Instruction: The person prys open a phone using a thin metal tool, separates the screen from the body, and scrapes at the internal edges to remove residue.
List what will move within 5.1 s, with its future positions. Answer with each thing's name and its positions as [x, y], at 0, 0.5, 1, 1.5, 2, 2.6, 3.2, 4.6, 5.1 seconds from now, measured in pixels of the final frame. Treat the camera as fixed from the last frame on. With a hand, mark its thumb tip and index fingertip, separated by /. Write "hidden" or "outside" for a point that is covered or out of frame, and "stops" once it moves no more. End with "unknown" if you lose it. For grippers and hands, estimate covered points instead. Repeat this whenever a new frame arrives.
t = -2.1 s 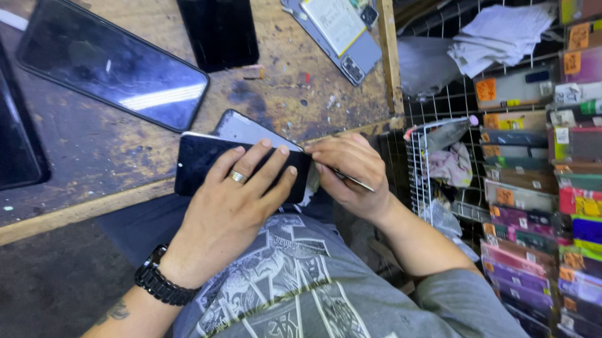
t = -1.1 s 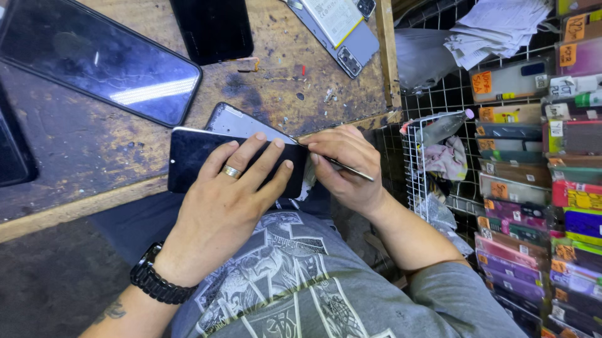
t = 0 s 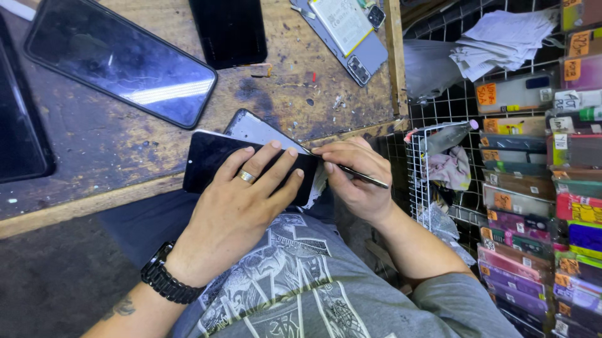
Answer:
thin metal tweezers: [350, 171] [345, 168] [345, 170] [347, 171] [344, 168] [344, 169] [343, 170] [321, 154] [343, 169]
right hand: [325, 163]/[325, 155] [322, 163]/[322, 155] [318, 161]/[320, 153] [323, 163]/[324, 155] [319, 160]/[319, 152] [321, 160]/[321, 152] [318, 162]/[319, 154] [298, 150]/[299, 140] [318, 163]/[319, 155]

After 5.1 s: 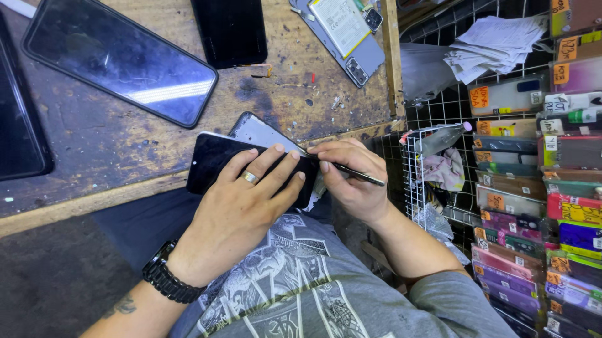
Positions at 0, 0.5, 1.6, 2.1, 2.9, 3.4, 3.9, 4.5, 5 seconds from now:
thin metal tweezers: [346, 169] [344, 168] [327, 155] [312, 139] [305, 138] [307, 136] [284, 133] [295, 127] [307, 125]
phone body with gray metal plate: [276, 149] [275, 149] [276, 150] [273, 148] [270, 146] [271, 147] [265, 142] [266, 143] [271, 141]
right hand: [322, 163]/[323, 156] [320, 162]/[322, 155] [302, 151]/[304, 142] [297, 140]/[294, 128] [291, 142]/[286, 126] [291, 136]/[290, 126] [274, 137]/[269, 119] [280, 129]/[278, 117] [288, 132]/[285, 120]

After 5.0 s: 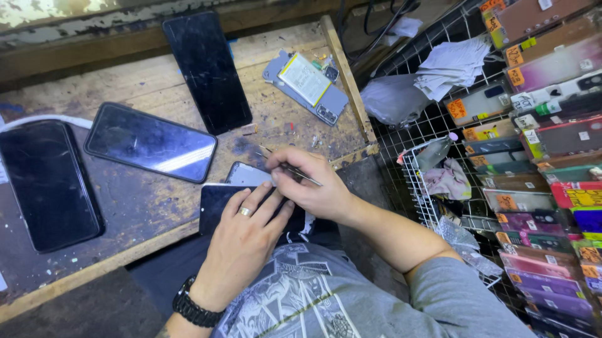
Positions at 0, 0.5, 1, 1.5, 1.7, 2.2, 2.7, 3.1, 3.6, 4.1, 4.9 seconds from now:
thin metal tweezers: [291, 168] [300, 181] [300, 187] [302, 183] [308, 175] [312, 177] [315, 185] [313, 192] [307, 188] [294, 180] [301, 189]
right hand: [277, 176]/[273, 168] [287, 189]/[286, 178] [289, 188]/[285, 176] [291, 184]/[285, 175] [294, 181]/[291, 174] [295, 178]/[287, 158] [299, 185]/[298, 175] [292, 189]/[294, 182] [287, 185]/[288, 178] [277, 180]/[274, 172] [282, 188]/[282, 180]

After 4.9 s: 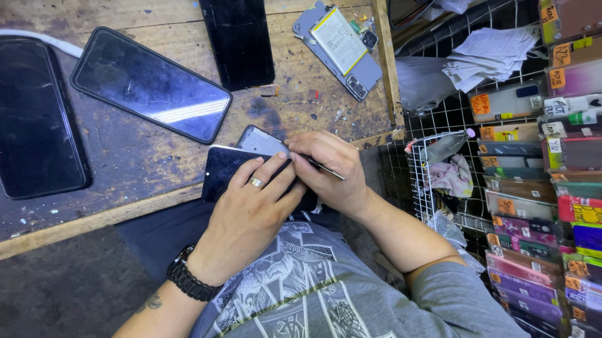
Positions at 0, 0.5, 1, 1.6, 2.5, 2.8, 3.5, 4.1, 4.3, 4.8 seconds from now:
thin metal tweezers: [315, 162] [324, 167] [320, 166] [311, 159] [314, 159] [307, 154] [290, 144] [319, 157] [315, 158] [320, 151]
right hand: [293, 158]/[295, 149] [301, 161]/[303, 153] [299, 158]/[302, 151] [291, 155]/[291, 146] [294, 155]/[295, 147] [288, 150]/[288, 144] [273, 142]/[272, 133] [297, 155]/[299, 146] [292, 154]/[292, 146] [301, 146]/[301, 130]

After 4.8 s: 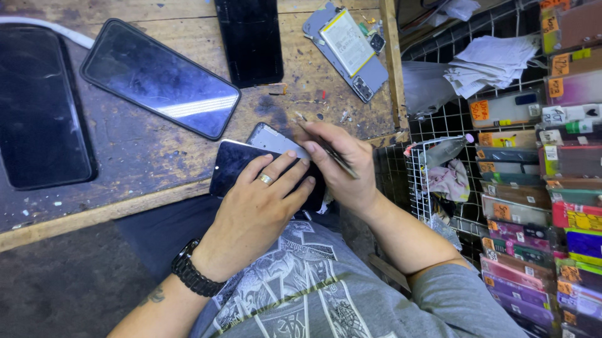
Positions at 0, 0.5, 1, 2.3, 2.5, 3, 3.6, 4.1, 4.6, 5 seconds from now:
thin metal tweezers: [327, 149] [300, 134] [373, 111] [319, 174] [319, 173] [320, 172] [318, 168] [315, 165] [323, 172] [314, 164]
phone body with gray metal plate: [287, 156] [277, 150] [299, 168] [288, 159] [288, 160] [288, 160] [285, 157] [282, 156] [287, 158] [283, 156]
left hand: [289, 205]/[309, 180] [288, 205]/[306, 182] [293, 211]/[310, 186] [296, 212]/[304, 200] stops
right hand: [308, 144]/[309, 128] [285, 135]/[286, 122] [353, 93]/[352, 88] [298, 157]/[298, 151] [298, 157]/[298, 151] [297, 155]/[297, 149] [294, 152]/[296, 148] [291, 151]/[292, 143] [299, 153]/[299, 148] [290, 150]/[290, 143]

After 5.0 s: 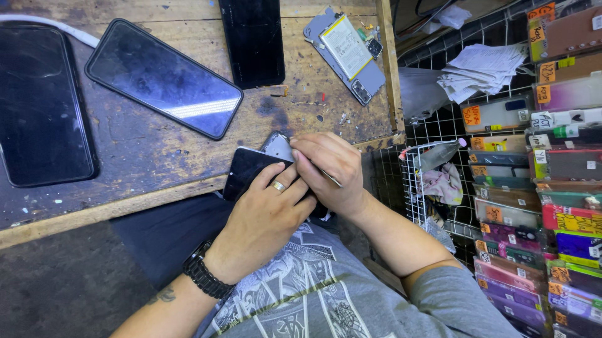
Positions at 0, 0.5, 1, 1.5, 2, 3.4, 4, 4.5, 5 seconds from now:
thin metal tweezers: [318, 165] [315, 155] [330, 152] [356, 155] [354, 147] outside outside outside [353, 113]
phone body with gray metal plate: [287, 157] [289, 158] [294, 159] [299, 169] stops
left hand: [301, 211]/[309, 200] [300, 210]/[311, 194] [297, 209]/[313, 186] stops
right hand: [295, 151]/[295, 144] [298, 146]/[298, 136] [315, 143]/[312, 134] [347, 149]/[324, 136] [348, 135]/[331, 127] outside outside outside [339, 96]/[326, 74]

